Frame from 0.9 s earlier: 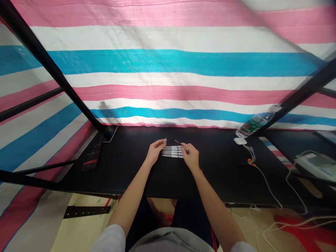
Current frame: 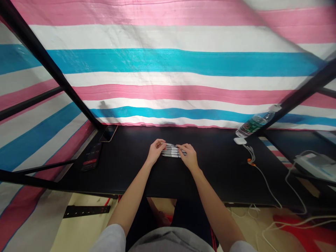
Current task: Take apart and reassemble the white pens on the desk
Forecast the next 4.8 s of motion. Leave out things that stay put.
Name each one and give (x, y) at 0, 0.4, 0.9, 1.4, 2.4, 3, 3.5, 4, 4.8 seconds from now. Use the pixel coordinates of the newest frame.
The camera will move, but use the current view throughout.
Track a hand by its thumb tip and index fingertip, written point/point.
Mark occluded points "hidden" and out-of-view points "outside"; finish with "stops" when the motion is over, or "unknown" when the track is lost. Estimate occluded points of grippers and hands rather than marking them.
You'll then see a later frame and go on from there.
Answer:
left hand: (166, 143)/(166, 143) (166, 142)/(163, 144) (168, 144)/(166, 144) (167, 142)/(165, 143) (167, 143)/(163, 149) (168, 146)/(165, 144) (167, 143)/(166, 143) (167, 143)/(166, 141) (167, 142)/(167, 146)
right hand: (180, 148)/(176, 145) (180, 149)/(173, 145) (178, 148)/(176, 147) (178, 150)/(174, 146) (180, 145)/(181, 146) (183, 144)/(183, 143) stops

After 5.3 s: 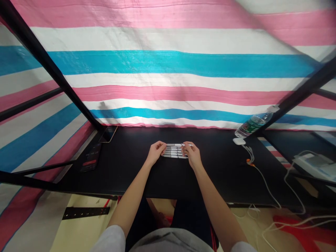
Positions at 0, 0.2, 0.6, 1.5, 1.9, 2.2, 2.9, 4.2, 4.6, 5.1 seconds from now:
white pen with grey grip: (177, 145) (177, 145) (178, 144) (185, 144) (185, 144) (182, 145) (176, 143) (176, 144) (176, 144) (175, 140)
left hand: (167, 144)/(166, 147) (167, 143)/(165, 148) (166, 143)/(166, 147) (162, 140)/(164, 143) (162, 141)/(164, 144) (169, 146)/(169, 144) (164, 144)/(166, 143) (173, 157)/(174, 145) (173, 156)/(173, 145) (172, 151)/(171, 142)
right hand: (185, 143)/(184, 143) (185, 143)/(184, 144) (187, 143)/(185, 143) (200, 142)/(196, 143) (199, 141)/(195, 143) (195, 141)/(190, 141) (186, 143)/(185, 141) (180, 147)/(180, 144) (176, 156)/(177, 145) (176, 151)/(177, 141)

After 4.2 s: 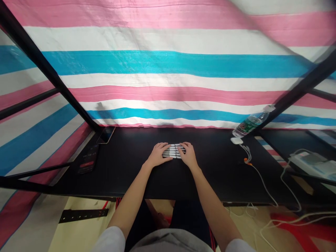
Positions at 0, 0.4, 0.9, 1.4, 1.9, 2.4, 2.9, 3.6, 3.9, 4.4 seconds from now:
left hand: (172, 158)/(172, 146) (171, 156)/(171, 146) (170, 152)/(170, 142) (165, 146)/(165, 141) (161, 151)/(162, 150) (165, 153)/(166, 152) (167, 152)/(168, 150) (167, 149)/(165, 151) (164, 147)/(163, 153) (162, 147)/(160, 156)
right hand: (178, 147)/(178, 144) (175, 156)/(176, 145) (174, 152)/(176, 142) (182, 147)/(182, 142) (186, 151)/(186, 153) (184, 151)/(184, 154) (178, 152)/(177, 154) (182, 149)/(182, 149) (180, 150)/(178, 150) (177, 154)/(176, 153)

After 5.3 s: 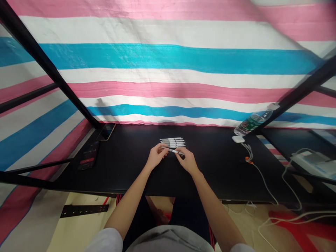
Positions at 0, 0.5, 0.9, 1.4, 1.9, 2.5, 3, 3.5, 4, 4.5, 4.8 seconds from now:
white pen with grey grip: (175, 151) (174, 151) (176, 153) (179, 152) (179, 152) (179, 153) (184, 152) (187, 151) (185, 148) (186, 145) (182, 148)
left hand: (169, 149)/(168, 149) (167, 148)/(165, 153) (169, 149)/(167, 151) (157, 141)/(158, 143) (166, 146)/(166, 145) (162, 143)/(162, 145) (158, 141)/(157, 143) stops
right hand: (177, 153)/(174, 152) (175, 153)/(171, 151) (176, 153)/(172, 151) (177, 152)/(172, 149) (177, 153)/(171, 148) (176, 152)/(174, 149) (183, 146)/(179, 145) (185, 144)/(185, 147) (184, 146)/(185, 145) (184, 147)/(183, 143) (181, 149)/(178, 143)

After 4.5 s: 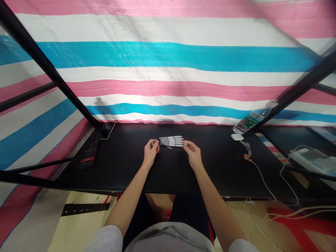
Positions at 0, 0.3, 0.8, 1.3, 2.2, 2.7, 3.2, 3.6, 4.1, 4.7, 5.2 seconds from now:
white pen with grey grip: (185, 143) (181, 146) (177, 148) (177, 150) (177, 153) (179, 152) (179, 152) (178, 152) (180, 152) (183, 151) (182, 151)
left hand: (159, 141)/(158, 142) (158, 140)/(157, 141) (159, 141)/(158, 142) (161, 142)/(160, 143) (170, 150)/(169, 153) (165, 144)/(164, 150) (166, 146)/(166, 146) (168, 149)/(168, 148) (160, 141)/(165, 143) (162, 143)/(161, 143) (163, 143)/(162, 142)
right hand: (183, 145)/(182, 142) (180, 147)/(178, 141) (178, 150)/(173, 145) (177, 151)/(171, 146) (173, 152)/(170, 150) (176, 150)/(173, 150) (176, 150)/(174, 149) (175, 150)/(173, 150) (177, 149)/(174, 148) (179, 148)/(176, 147) (179, 148)/(176, 147)

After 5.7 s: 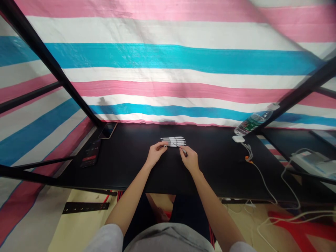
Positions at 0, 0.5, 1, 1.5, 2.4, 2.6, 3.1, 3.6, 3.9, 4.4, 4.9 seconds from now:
white pen with grey grip: (184, 152) (184, 152) (182, 151) (176, 151) (176, 148) stops

